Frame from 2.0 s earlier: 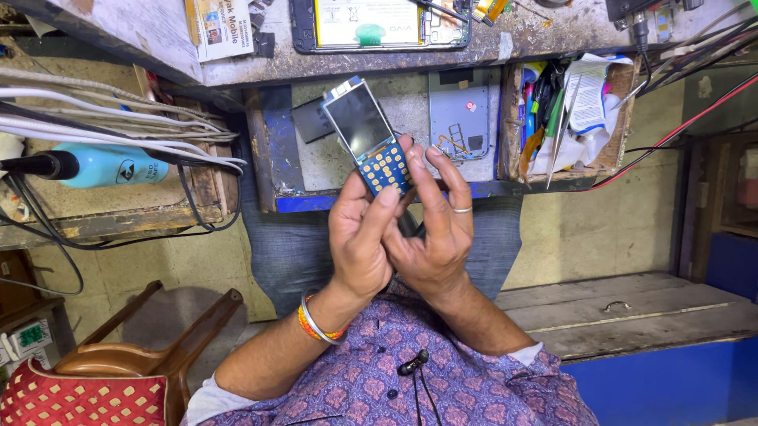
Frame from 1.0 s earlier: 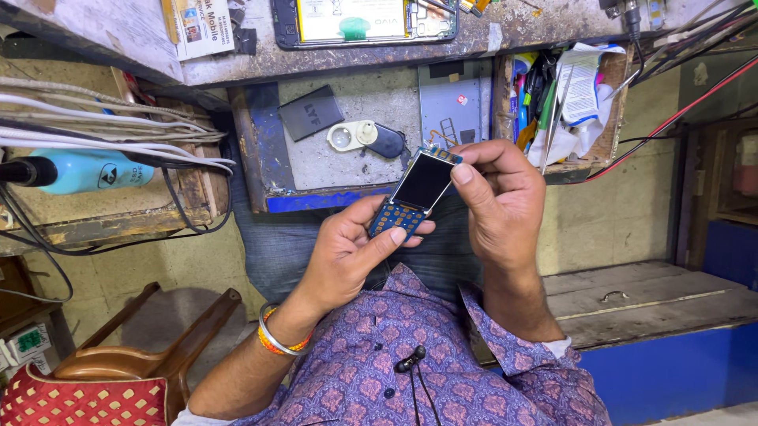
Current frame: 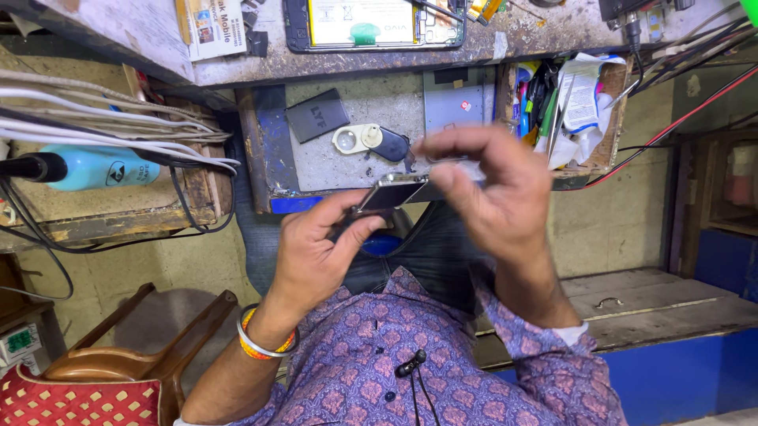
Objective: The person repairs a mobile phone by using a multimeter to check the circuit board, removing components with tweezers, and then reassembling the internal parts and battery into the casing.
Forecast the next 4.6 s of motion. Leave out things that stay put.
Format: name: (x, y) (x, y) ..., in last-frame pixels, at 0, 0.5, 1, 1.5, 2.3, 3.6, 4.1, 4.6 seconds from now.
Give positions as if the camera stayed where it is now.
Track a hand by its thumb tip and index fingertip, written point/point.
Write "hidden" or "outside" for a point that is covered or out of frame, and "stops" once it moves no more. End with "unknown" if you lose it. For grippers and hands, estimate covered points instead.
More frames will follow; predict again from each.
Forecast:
blue phone circuit board with screen: (388, 195) (355, 209) (359, 191) (347, 191) (330, 189) (359, 194) stops
black phone back casing: (436, 11) (449, 8) (426, 178) (428, 174) (430, 169) (376, 196) stops
left hand: (371, 220)/(376, 195) (324, 204)/(332, 181) (333, 198)/(343, 174) (337, 183)/(341, 157) (303, 192)/(312, 173) (335, 199)/(341, 171) (339, 201)/(347, 176) (341, 201)/(353, 179)
right hand: (436, 153)/(443, 136) (479, 43)/(487, 41) (488, 162)/(483, 154) (372, 204)/(344, 175) (433, 196)/(425, 149) (399, 224)/(415, 172) stops

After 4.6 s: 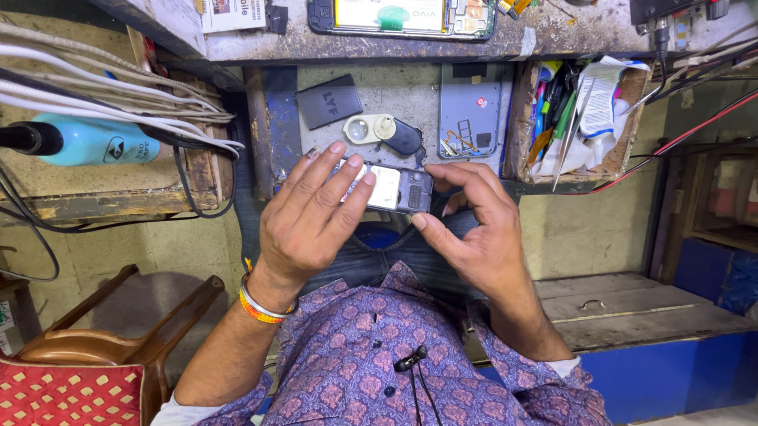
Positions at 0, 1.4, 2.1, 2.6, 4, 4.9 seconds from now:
blue phone circuit board with screen: (379, 187) (394, 220) (381, 189) (307, 161) (312, 165) (338, 169)
black phone back casing: (394, 189) (392, 216) (401, 164) (309, 161) (311, 165) (343, 169)
black LYF phone battery: (329, 101) (329, 101) (329, 101) (329, 101) (396, 163) (344, 197)
left hand: (355, 195)/(370, 173) (380, 241)/(388, 212) (389, 209)/(364, 144) (333, 183)/(302, 133) (267, 155)/(338, 113) (307, 162)/(364, 144)
right hand: (416, 218)/(433, 167) (424, 223)/(424, 201) (390, 193)/(393, 155) (347, 164)/(352, 101) (397, 163)/(411, 143) (341, 204)/(341, 167)

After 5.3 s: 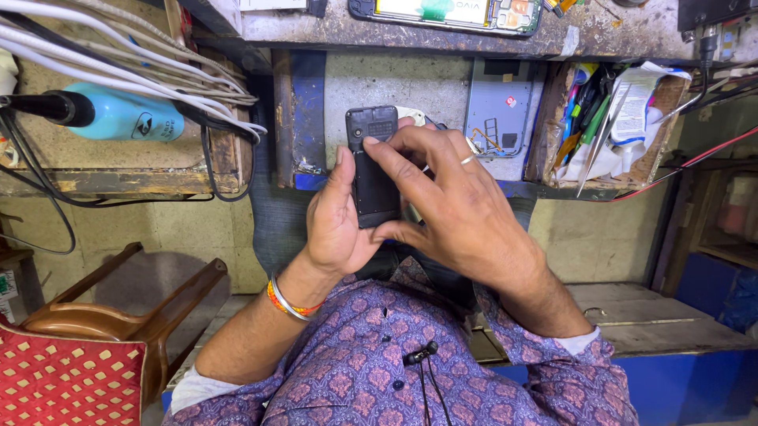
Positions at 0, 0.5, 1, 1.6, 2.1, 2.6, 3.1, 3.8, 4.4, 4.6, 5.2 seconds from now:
blue phone circuit board with screen: (365, 155) (364, 149) (364, 142) (384, 164) (386, 166) (386, 164) (382, 148) (395, 168) (390, 168) (371, 140) (370, 132)
black phone back casing: (374, 163) (365, 158) (369, 142) (384, 134) hidden hidden hidden hidden hidden hidden hidden
black LYF phone battery: (374, 185) (366, 178) (374, 165) hidden hidden hidden hidden hidden hidden hidden hidden
long metal tweezers: (600, 138) (600, 138) (600, 138) (600, 138) (600, 138) (600, 138) (617, 150) (675, 172) (504, 207) (474, 192) (436, 197)
left hand: (339, 153)/(402, 136) (328, 149)/(391, 111) (342, 183)/(371, 113) (350, 177)/(365, 140) (406, 212)/(370, 100) (393, 189)/(376, 113) (393, 172)/(364, 96) (398, 190)/(383, 108) (396, 189)/(390, 115) (381, 164)/(363, 86) (380, 154)/(363, 79)
right hand: (381, 243)/(369, 147) (373, 236)/(368, 172) (377, 214)/(392, 173) (398, 187)/(405, 168) (397, 203)/(393, 190) (394, 197)/(388, 187) (570, 180)/(590, 168) (669, 166)/(683, 168) (561, 187)/(487, 187) (523, 192)/(468, 191) (422, 188)/(425, 186)

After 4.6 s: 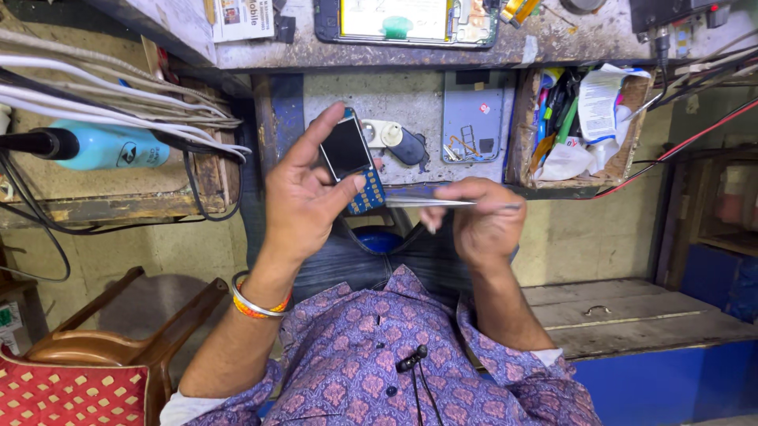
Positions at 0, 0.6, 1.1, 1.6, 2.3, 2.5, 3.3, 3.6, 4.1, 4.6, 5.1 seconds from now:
white and dark blue folding magnifier: (391, 138) (391, 138) (391, 138) (391, 138) (391, 138) (391, 138) (391, 138) (391, 138) (391, 138) (396, 140) (598, 147)
long metal tweezers: (450, 204) (415, 207) (414, 205) (415, 205) (415, 206) (414, 206) (414, 205) (414, 206) (413, 206) (454, 123) (691, 174)
right hand: (497, 201)/(447, 202) (406, 201)/(407, 199) (404, 201)/(407, 197) (405, 203)/(408, 198) (403, 203)/(407, 198) (403, 203)/(408, 198) (404, 203)/(407, 198) (404, 203)/(408, 198) (404, 204)/(408, 199) (411, 163)/(422, 139) (572, 170)/(612, 170)

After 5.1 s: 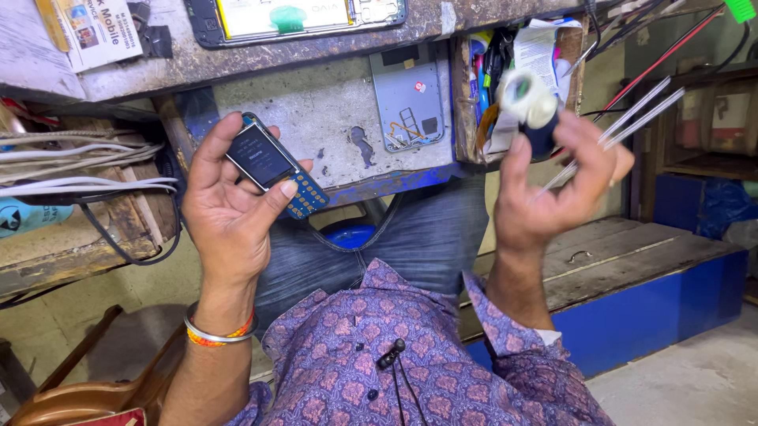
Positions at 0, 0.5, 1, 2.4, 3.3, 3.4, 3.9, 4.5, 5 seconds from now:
blue phone circuit board with screen: (275, 166) (276, 165) (279, 169) (274, 176) (276, 182) (274, 183) (279, 175) (266, 178) (258, 184)
white and dark blue folding magnifier: (534, 111) (491, 81) stops
long metal tweezers: (616, 134) (426, 226) hidden (616, 117) (537, 155) (528, 158) (470, 254) (455, 243) (450, 241)
red and black multimeter leads: (659, 64) (659, 64) (659, 64) (651, 128) (620, 139) (607, 126) (658, 68) stops
left hand: (292, 186)/(238, 120) (296, 181)/(246, 118) (298, 186)/(250, 129) (294, 187)/(242, 130) (294, 194)/(244, 129) (293, 195)/(243, 132) (294, 193)/(248, 125) (287, 195)/(242, 128) (278, 200)/(232, 132)
right hand: (507, 143)/(546, 137) (434, 239)/(409, 220) (428, 196)/(431, 184) (647, 143)/(652, 135) (547, 163)/(544, 163) (539, 169)/(536, 165) (459, 236)/(463, 213) (443, 226)/(445, 206) (436, 228)/(438, 208)

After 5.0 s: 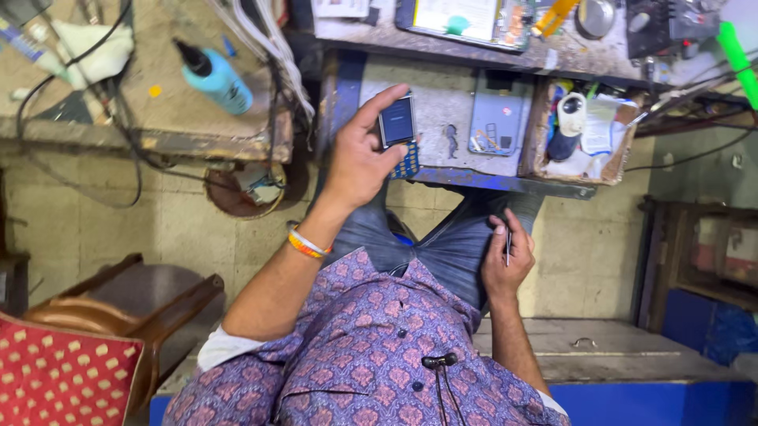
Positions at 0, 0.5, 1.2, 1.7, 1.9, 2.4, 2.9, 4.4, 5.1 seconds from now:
blue phone circuit board with screen: (399, 134) (410, 129) (428, 131) (442, 118) (446, 112) (441, 107) (444, 107) (444, 115) (443, 122)
long metal tweezers: (508, 240) (517, 234) (511, 231) (506, 228) (532, 204) (523, 168) (518, 169) (514, 175) (508, 181)
left hand: (404, 152)/(403, 88) (415, 146)/(412, 84) (432, 147)/(427, 88) (446, 133)/(443, 70) (450, 125)/(450, 59) (444, 123)/(447, 57) (446, 123)/(451, 59) (448, 134)/(452, 70) (445, 139)/(449, 78)
right hand: (500, 227)/(505, 211) (515, 224)/(517, 203) (475, 197)/(476, 205) (494, 211)/(489, 231) (532, 194)/(503, 206) (502, 162)/(487, 155) (496, 161)/(484, 157) (495, 169)/(487, 163) (491, 175)/(483, 168)

